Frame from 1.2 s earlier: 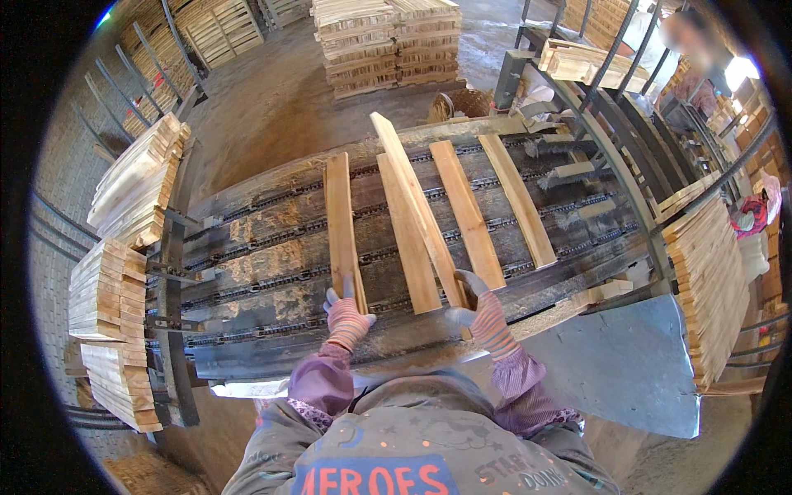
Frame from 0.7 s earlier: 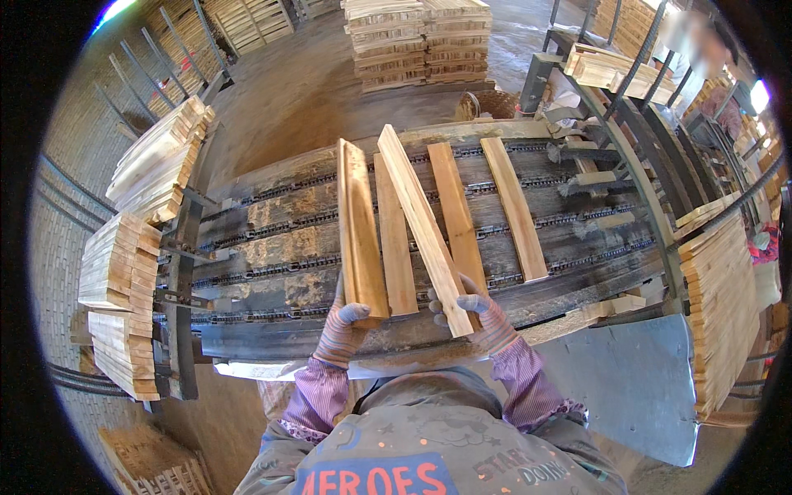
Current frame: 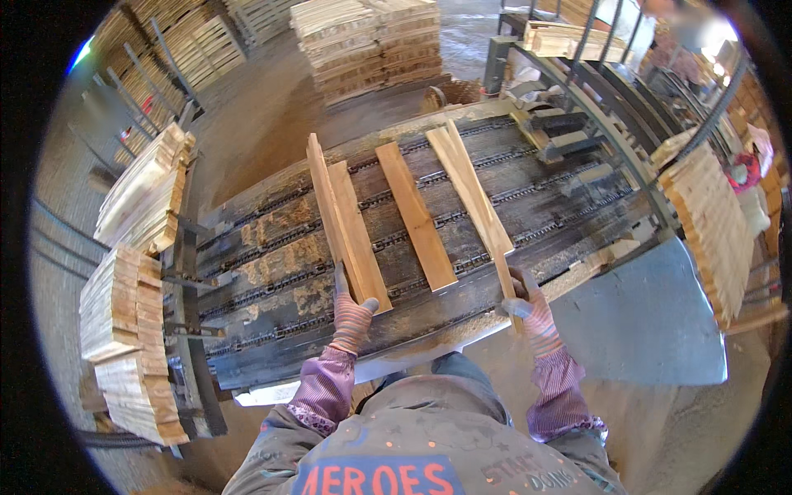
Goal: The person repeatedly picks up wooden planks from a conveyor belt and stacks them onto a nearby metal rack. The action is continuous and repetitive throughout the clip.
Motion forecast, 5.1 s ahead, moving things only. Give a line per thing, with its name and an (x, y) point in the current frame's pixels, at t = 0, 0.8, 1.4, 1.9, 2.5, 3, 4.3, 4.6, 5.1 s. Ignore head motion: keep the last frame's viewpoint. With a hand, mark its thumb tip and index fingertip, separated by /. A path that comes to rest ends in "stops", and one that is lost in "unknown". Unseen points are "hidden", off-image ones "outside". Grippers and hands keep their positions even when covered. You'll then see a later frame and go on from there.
bunch of wooden planks: (329, 217) (360, 241) (398, 269) (314, 212) (311, 220) (332, 201) (467, 177) (474, 182) (458, 171)
narrow pale wooden plank: (486, 220) (612, 483) hidden hidden hidden hidden hidden hidden hidden
pale bark-edged wooden plank: (468, 189) (442, 233) (422, 268) (473, 240) (454, 118) (441, 140) (483, 185) hidden hidden
tan wooden plank: (360, 238) (360, 238) (360, 238) (360, 238) (298, 218) hidden hidden hidden hidden
reddish-brown wooden plank: (416, 217) (416, 217) (416, 217) (416, 217) (416, 217) (338, 195) hidden hidden hidden
short pale wooden plank: hidden (494, 132) (494, 132) (494, 132) (494, 132) (441, 176) hidden hidden hidden
pale wooden plank: hidden hidden hidden (545, 149) (545, 149) (545, 149) (512, 167) (510, 170) (504, 161)
knotty pale wooden plank: hidden hidden hidden hidden hidden (562, 140) (562, 140) (562, 140) (526, 144)
left hand: (375, 300)/(344, 261) (331, 266)/(323, 244) (378, 369)/(391, 316) (348, 291)/(325, 255) (329, 274)/(301, 255) (363, 273)/(326, 243) (482, 220)/(466, 207) (491, 242)/(472, 219) (486, 230)/(465, 208)
right hand: (504, 303)/(503, 271) outside (489, 368)/(481, 340) (453, 305)/(455, 270) (451, 163)/(468, 131) (444, 164)/(454, 155) (503, 219)/(503, 206) (504, 226)/(512, 205) (505, 211)/(514, 190)

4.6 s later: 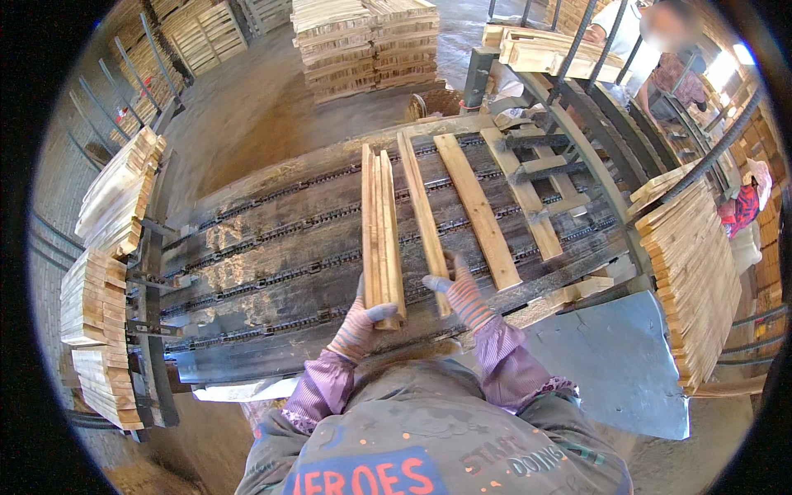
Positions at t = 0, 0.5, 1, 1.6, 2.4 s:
bunch of wooden planks: (381, 235) (362, 224) (370, 231) (306, 248) (221, 300)
pale bark-edged wooden plank: hidden hidden hidden (431, 177) (371, 123)
knotty pale wooden plank: (478, 210) (425, 203) hidden hidden hidden
left hand: (390, 307)/(381, 274) (382, 295)/(372, 262) (353, 275)/(373, 268) (340, 319)/(298, 308) (240, 353)/(240, 334)
right hand: (420, 281)/(440, 252) (426, 262)/(443, 235) (387, 276)/(402, 251) (444, 251)/(435, 219) (419, 222)/(432, 199)

